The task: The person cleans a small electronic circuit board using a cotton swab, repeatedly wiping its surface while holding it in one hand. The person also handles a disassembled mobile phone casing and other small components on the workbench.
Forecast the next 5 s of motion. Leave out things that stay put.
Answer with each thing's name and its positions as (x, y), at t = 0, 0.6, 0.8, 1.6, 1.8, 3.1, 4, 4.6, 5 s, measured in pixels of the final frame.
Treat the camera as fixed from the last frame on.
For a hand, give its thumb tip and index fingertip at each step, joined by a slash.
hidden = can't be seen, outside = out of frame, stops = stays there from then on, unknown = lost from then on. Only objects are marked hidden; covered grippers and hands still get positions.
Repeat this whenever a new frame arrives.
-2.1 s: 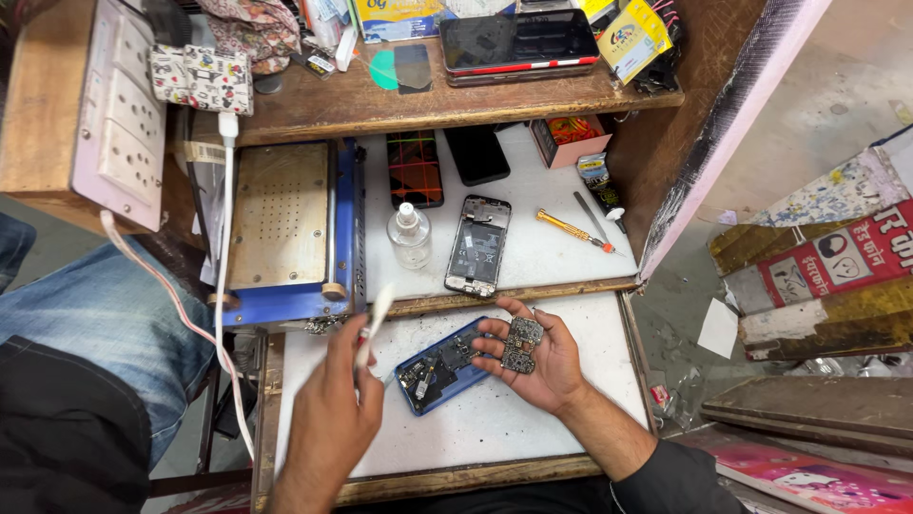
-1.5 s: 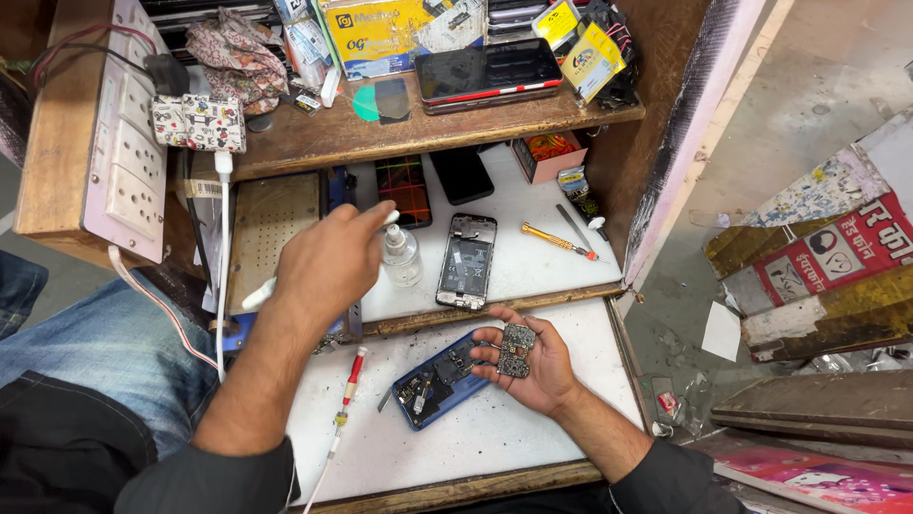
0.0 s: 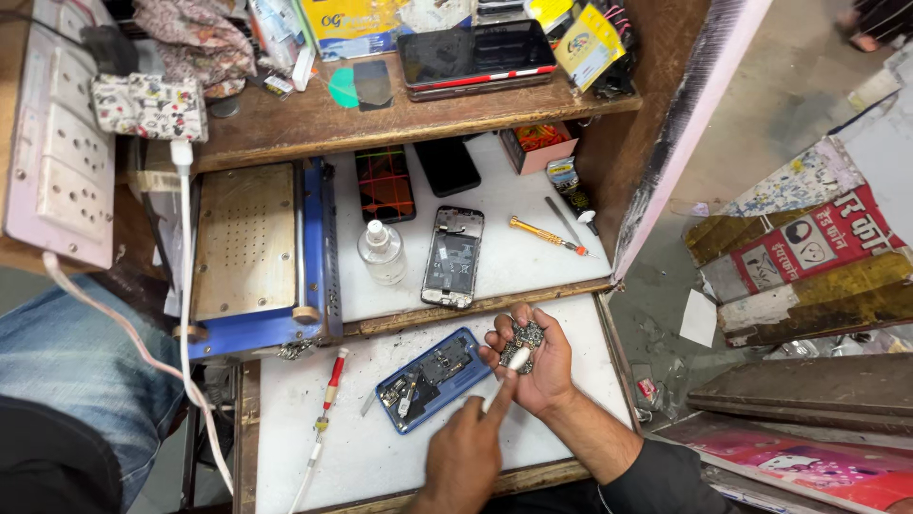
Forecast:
small phone circuit board: (524, 344) (534, 343) (536, 343) (540, 353) (522, 354) (526, 356) (525, 354) (535, 344) (513, 359)
white toothbrush: (502, 385) (498, 390) (498, 386) (512, 373) (519, 367) (496, 368) (497, 366) (475, 405) (469, 366)
left hand: (484, 425)/(508, 376) (483, 417)/(504, 370) (487, 414)/(509, 366) (500, 392)/(522, 353) (500, 395)/(517, 356) (491, 407)/(504, 356) (490, 422)/(504, 363) (470, 449)/(475, 395) (503, 393)/(489, 367)
right hand: (536, 308)/(524, 326) (550, 311)/(540, 326) (549, 311)/(540, 325) (551, 316)/(518, 302) (546, 310)/(504, 310) (554, 307)/(501, 307) (541, 312)/(504, 309) (555, 305)/(521, 301) (534, 318)/(501, 299)

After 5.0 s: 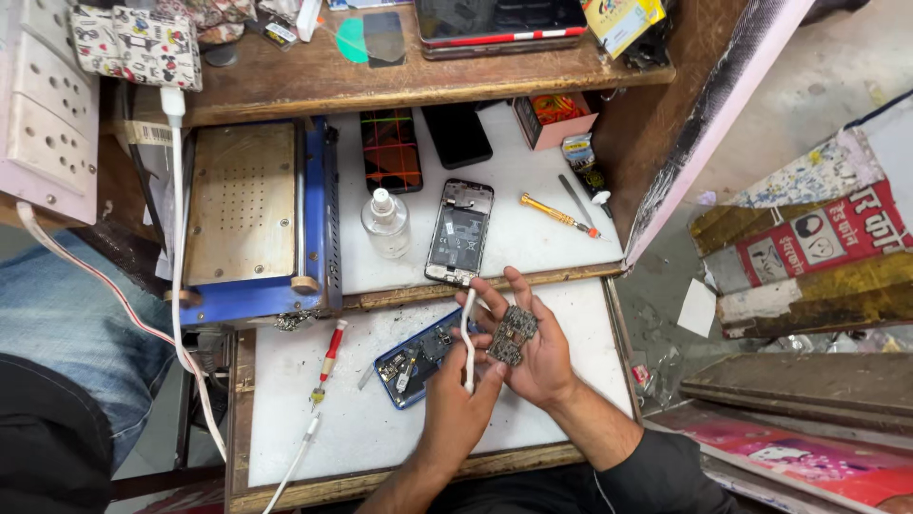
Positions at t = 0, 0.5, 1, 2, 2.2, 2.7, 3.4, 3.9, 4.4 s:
small phone circuit board: (512, 336) (458, 338) (463, 347) (471, 355) (504, 321) (521, 322) (523, 327) (512, 332) (510, 339)
white toothbrush: (466, 340) (391, 305) (406, 317) (435, 335) (458, 314) (498, 365) (496, 384) (292, 373) (265, 389)
left hand: (500, 369)/(487, 342) (428, 318)/(428, 306) (439, 335)/(448, 318) (468, 345)/(466, 319) (467, 340)/(464, 302) (484, 394)/(502, 342) (491, 408)/(510, 357) (289, 391)/(282, 364) (371, 383)/(358, 381)
right hand: (536, 294)/(503, 273) (478, 356)/(465, 316) (477, 379)/(463, 302) (482, 347)/(451, 315) (526, 294)/(477, 291) (539, 288)/(513, 294) (540, 298)/(527, 307) (529, 299)/(502, 290) (517, 310)/(492, 293)

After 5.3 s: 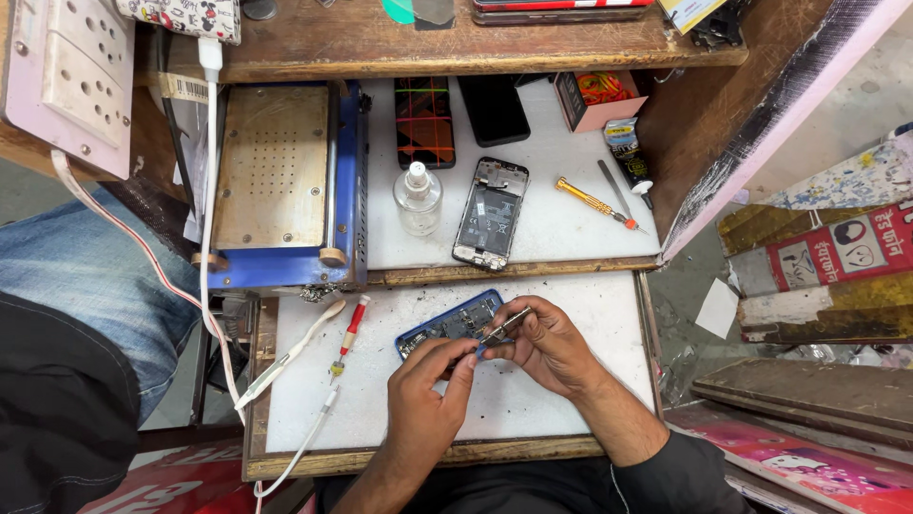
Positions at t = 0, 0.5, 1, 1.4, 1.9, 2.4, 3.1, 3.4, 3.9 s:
small phone circuit board: (506, 324) (504, 315) (509, 326) (510, 329) (513, 336) stops
left hand: (473, 358)/(473, 341) (476, 345)/(476, 330) (475, 338)/(476, 322) (474, 334)/(474, 319) (480, 340)/(479, 324) (478, 342)/(480, 331) (478, 356)/(484, 343) (473, 362)/(473, 349) (481, 353)/(479, 336)
right hand: (532, 319)/(510, 309) (502, 331)/(500, 298) (500, 335)/(511, 320) (493, 339)/(501, 321) (494, 344)/(499, 333) (493, 346)/(498, 337) (493, 353)/(498, 340) (503, 348)/(507, 335) (499, 347)/(504, 334)

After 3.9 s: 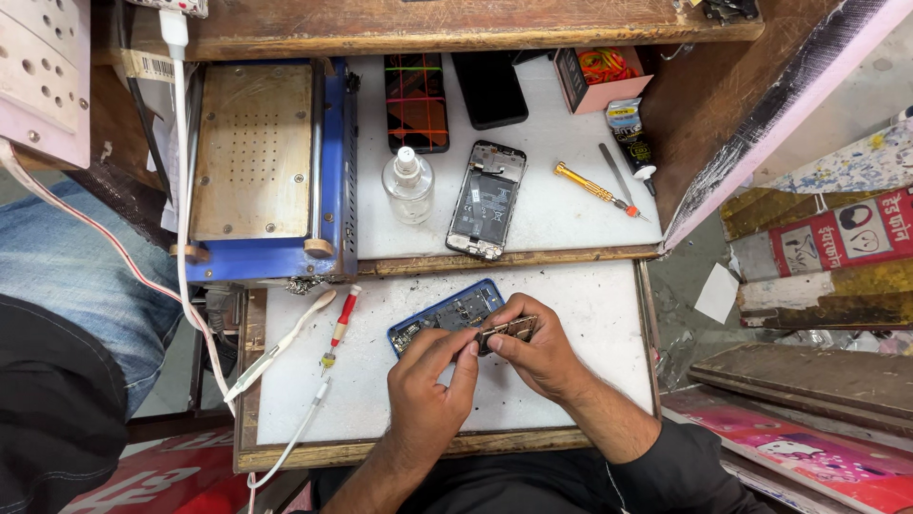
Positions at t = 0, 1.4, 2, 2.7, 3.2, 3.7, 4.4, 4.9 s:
small phone circuit board: (506, 331) (515, 341) (520, 343) stops
left hand: (474, 346)/(473, 328) (480, 349)/(484, 337) (483, 352)/(491, 346) (486, 354)/(493, 342) (487, 361)/(487, 342) (487, 358)/(492, 343) (489, 363)/(499, 353) (483, 370)/(490, 357)
right hand: (493, 339)/(499, 325) (490, 351)/(500, 341) (495, 354)/(506, 343) (497, 353)/(506, 341) (504, 353)/(514, 338) (505, 353)/(513, 339) (510, 360)/(515, 343) (516, 363)/(522, 347)

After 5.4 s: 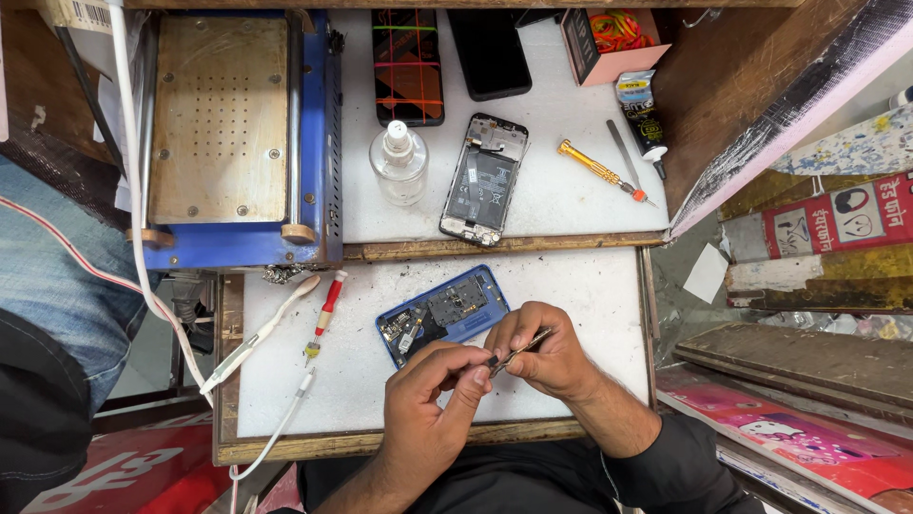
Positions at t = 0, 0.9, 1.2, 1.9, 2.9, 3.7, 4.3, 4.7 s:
small phone circuit board: (522, 348) (501, 322) (504, 320) (497, 308) (514, 302) (484, 306) (480, 316) (484, 322)
small thin metal blade: (489, 366) (359, 334) (342, 340) (301, 353) (301, 353) (301, 353) (302, 345) (304, 339)
left hand: (483, 370)/(489, 355) (358, 342)/(359, 319) (379, 324)/(376, 309) (449, 329)/(442, 311) (476, 305)/(479, 301) (476, 326)/(462, 326) (323, 341)/(308, 322) (296, 329)/(287, 325)
right hand: (511, 365)/(519, 346) (491, 324)/(491, 287) (494, 321)/(494, 290) (483, 312)/(490, 283) (494, 303)/(499, 283) (482, 317)/(489, 306) (484, 315)/(490, 315) (484, 319)/(490, 320)

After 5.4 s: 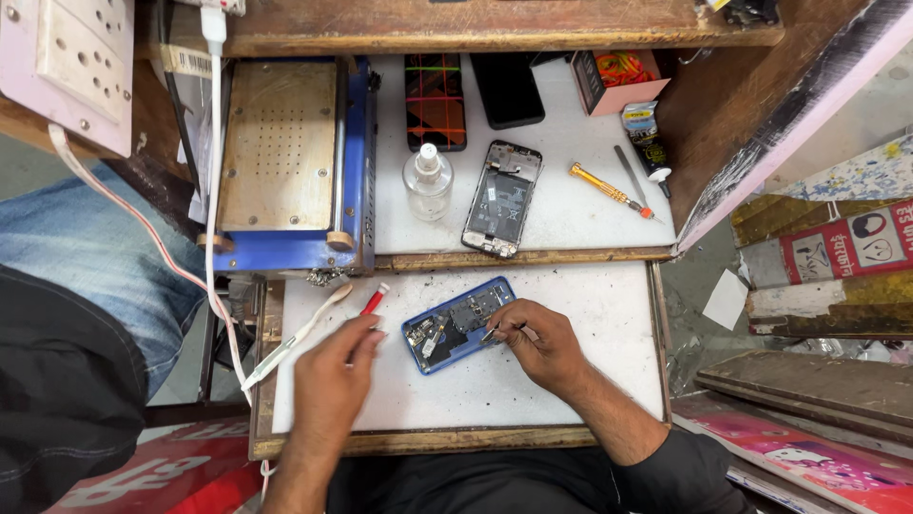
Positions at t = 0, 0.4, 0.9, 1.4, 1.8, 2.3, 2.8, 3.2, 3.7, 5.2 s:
small thin metal blade: (430, 333) (486, 332) (485, 335) (484, 339) (486, 338) (486, 328) stops
left hand: (378, 335)/(373, 317) (474, 334)/(480, 323) (477, 339)/(481, 324) (475, 336)/(484, 327) (481, 336)/(487, 333) (480, 334)/(480, 321) (482, 336)/(483, 321) (482, 338)/(485, 323) stops

